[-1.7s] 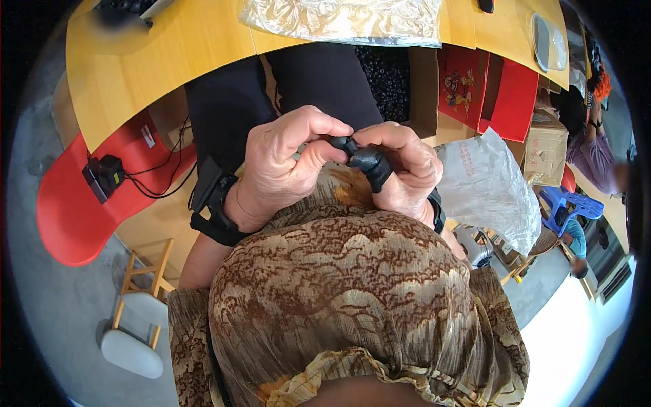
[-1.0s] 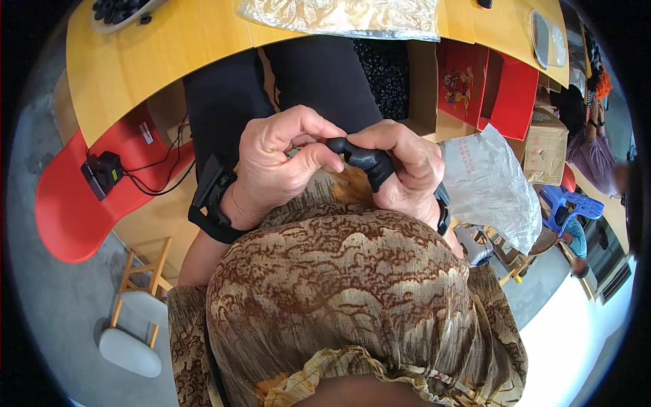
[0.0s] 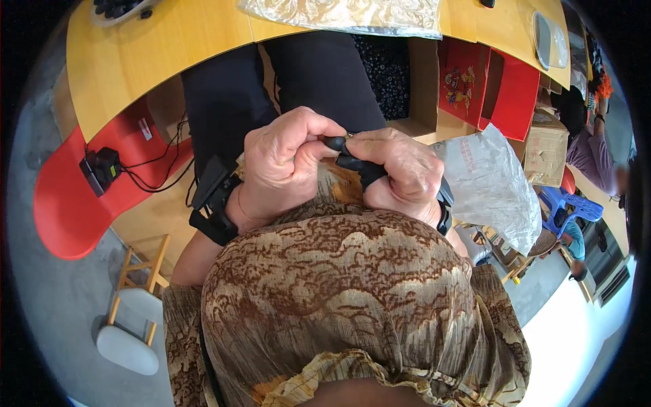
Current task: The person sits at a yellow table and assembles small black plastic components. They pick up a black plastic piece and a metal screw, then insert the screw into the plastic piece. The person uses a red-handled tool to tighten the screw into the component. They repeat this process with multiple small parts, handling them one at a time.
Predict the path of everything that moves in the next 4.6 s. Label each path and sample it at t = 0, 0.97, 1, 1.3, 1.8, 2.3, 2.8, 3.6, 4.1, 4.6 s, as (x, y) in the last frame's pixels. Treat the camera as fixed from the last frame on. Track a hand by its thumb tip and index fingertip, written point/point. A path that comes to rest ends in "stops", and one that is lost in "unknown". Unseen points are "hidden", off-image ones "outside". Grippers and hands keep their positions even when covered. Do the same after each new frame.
black rounded plastic cap: (335, 143) (330, 146) (328, 145) (331, 151) (332, 161) (334, 155) hidden hidden hidden hidden
left hand: (326, 138)/(332, 136) (328, 148)/(331, 144) (328, 147)/(330, 143) (322, 152)/(328, 149) (328, 166)/(332, 159) (334, 159)/(343, 153) (347, 80)/(342, 83) (297, 60)/(338, 66) (347, 94)/(349, 94) (356, 115)/(350, 105)
right hand: (374, 166)/(357, 144) (373, 169)/(352, 150) (372, 170)/(352, 150) (367, 164)/(351, 151) (342, 164)/(346, 152) (363, 171)/(328, 154) (323, 103)/(323, 95) (367, 85)/(353, 65) (447, 86)/(445, 71) (499, 19)/(502, 8)

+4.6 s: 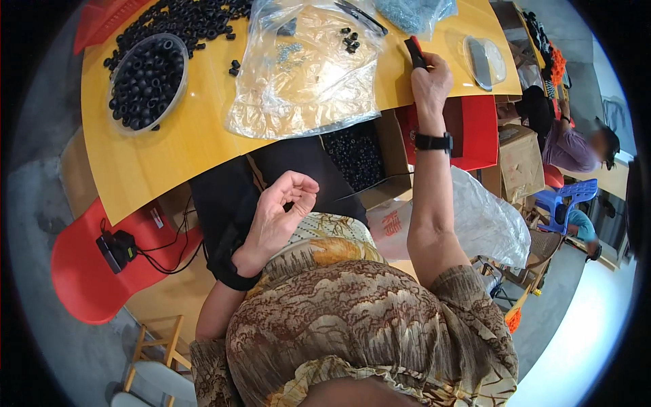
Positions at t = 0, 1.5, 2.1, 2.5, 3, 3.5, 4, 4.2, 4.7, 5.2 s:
red and black finger sleeve: (415, 51) (277, 173) (252, 157) (267, 158) (271, 172) (266, 176) (287, 170) (288, 173) (293, 171) (291, 165)
left hand: (315, 194)/(315, 187) (269, 170)/(277, 174) (238, 158)/(255, 162) (255, 164)/(266, 169) (252, 171)/(266, 161) (249, 167)/(250, 155) (265, 174)/(261, 147) (256, 170)/(263, 135) (298, 171)/(296, 158) (284, 166)/(284, 146)
right hand: (422, 67)/(422, 55) (315, 183)/(297, 172) (306, 210)/(279, 168) (306, 211)/(281, 176) (295, 228)/(286, 180) (300, 237)/(282, 182) (325, 221)/(279, 172) (328, 224)/(277, 180) (299, 192)/(287, 174) (313, 209)/(265, 145)

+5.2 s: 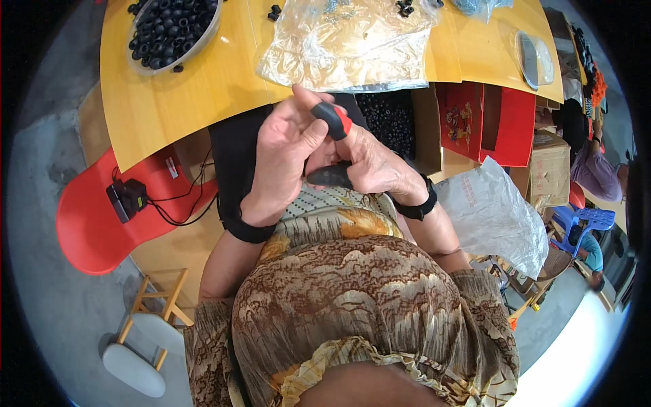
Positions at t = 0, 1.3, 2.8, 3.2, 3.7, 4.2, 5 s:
red and black finger sleeve: (332, 119) (342, 113) (468, 47) (435, 12) (429, 13) (427, 14) (378, 21)
left hand: (325, 117)/(326, 97) (353, 163)/(354, 164) (263, 97)/(255, 92) (260, 75)/(254, 69) (169, 45)/(164, 37) (167, 43)/(175, 30) (177, 50)/(188, 34)
right hand: (347, 171)/(304, 94) (336, 160)/(328, 78) (434, 39)/(451, 19) (412, 19)/outside (426, 33)/outside (414, 25)/outside (374, 43)/(356, 11)

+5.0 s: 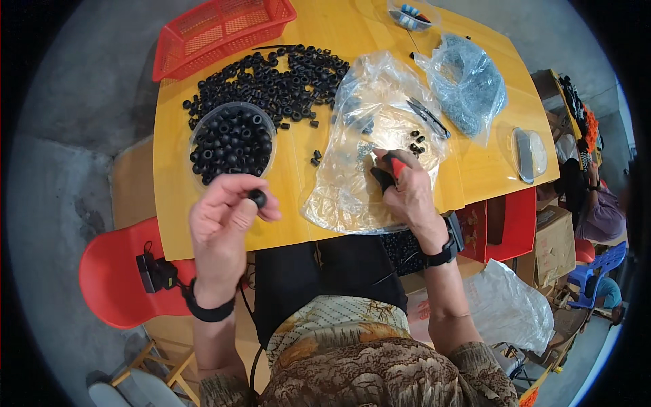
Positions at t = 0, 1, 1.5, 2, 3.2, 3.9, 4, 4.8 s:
red and black finger sleeve: (398, 163) (421, 152) (440, 154) (420, 234) (403, 263) (394, 266) (434, 235) (453, 150)
black rounded plastic cap: (256, 198) (292, 219) (330, 212) (344, 253) (344, 268) (339, 260) (338, 257) (343, 253)
small metal spring: hidden hidden hidden (373, 249) (353, 267) (342, 261) (342, 259) (346, 255)
left hand: (255, 202)/(260, 185) (287, 220)/(294, 209) (326, 211)/(331, 203) (344, 261)/(347, 241) (344, 272)/(347, 258) (343, 260)/(343, 250) (340, 264)/(341, 252) (345, 253)/(347, 248)
right hand: (394, 183)/(381, 155) (395, 165)/(395, 143) (409, 152)/(412, 138) (376, 253)/(379, 228) (353, 276)/(359, 261) (375, 274)/(358, 258) (399, 234)/(402, 225) (436, 153)/(432, 141)

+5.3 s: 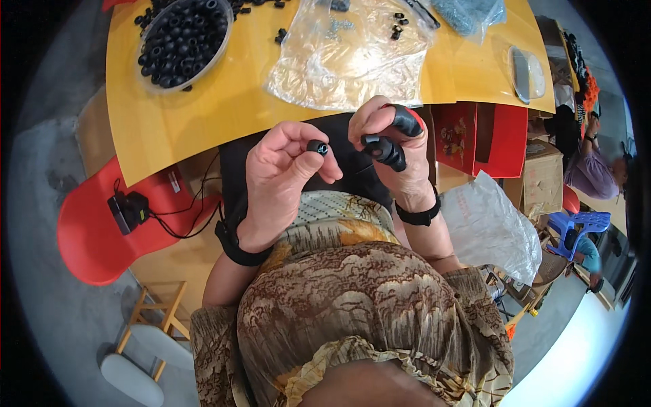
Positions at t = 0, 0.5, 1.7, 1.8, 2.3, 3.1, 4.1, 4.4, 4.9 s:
red and black finger sleeve: (406, 120) (391, 134) (402, 167) (388, 166) (385, 181) (403, 173) (404, 171) (405, 178) (395, 171)
black rounded plastic cap: (317, 148) (317, 159) (319, 153) (323, 156) (318, 157) (333, 178) (341, 187) stops
small black plastic insert: (369, 140) (348, 160) (345, 175) (343, 174) (335, 170) (349, 180) (354, 187) (355, 188) (348, 190)
left hand: (321, 153)/(324, 138) (322, 167)/(321, 147) (320, 157)/(321, 145) (324, 159)/(324, 145) (329, 163)/(317, 144) (341, 183)/(337, 166) (344, 187)/(342, 181) (346, 187)/(346, 178) (333, 185)/(337, 180)
right hand: (374, 152)/(369, 133) (349, 169)/(347, 152) (351, 175)/(349, 165) (339, 176)/(338, 166) (346, 173)/(343, 162) (346, 189)/(351, 172) (357, 185)/(357, 183) (351, 187)/(357, 184) (366, 186)/(355, 187)

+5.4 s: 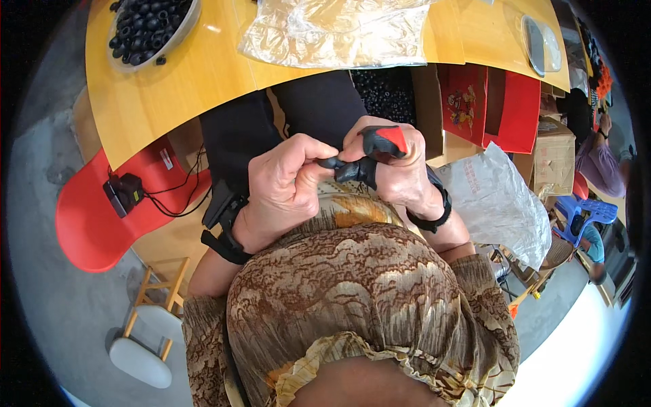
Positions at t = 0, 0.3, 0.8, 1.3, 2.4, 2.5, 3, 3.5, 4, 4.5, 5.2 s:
red and black finger sleeve: (384, 140) (385, 143) (385, 162) (383, 177) (375, 173) (375, 169) (391, 168) (370, 183) (359, 175) (399, 116) (463, 62)
black rounded plastic cap: (329, 162) (333, 165) (331, 168) (329, 176) (337, 182) (338, 184) (344, 191) (342, 187) (342, 183) (377, 117) hidden
left hand: (325, 157)/(328, 156) (333, 163)/(332, 160) (335, 166)/(330, 163) (330, 169)/(328, 169) (335, 182)/(333, 177) (335, 186)/(333, 181) (349, 192)/(341, 181) (348, 189)/(337, 163) (360, 199)/(338, 166) (328, 147)/(320, 116) (242, 87)/(235, 68)
right hand: (369, 166)/(348, 163) (375, 171)/(354, 167) (359, 174)/(350, 175) (373, 184)/(352, 178) (371, 191)/(356, 179) (375, 189)/(356, 181) (378, 189)/(354, 180) (364, 201)/(340, 184) (349, 198)/(335, 178) (381, 123)/(366, 111) (442, 60)/(440, 44)

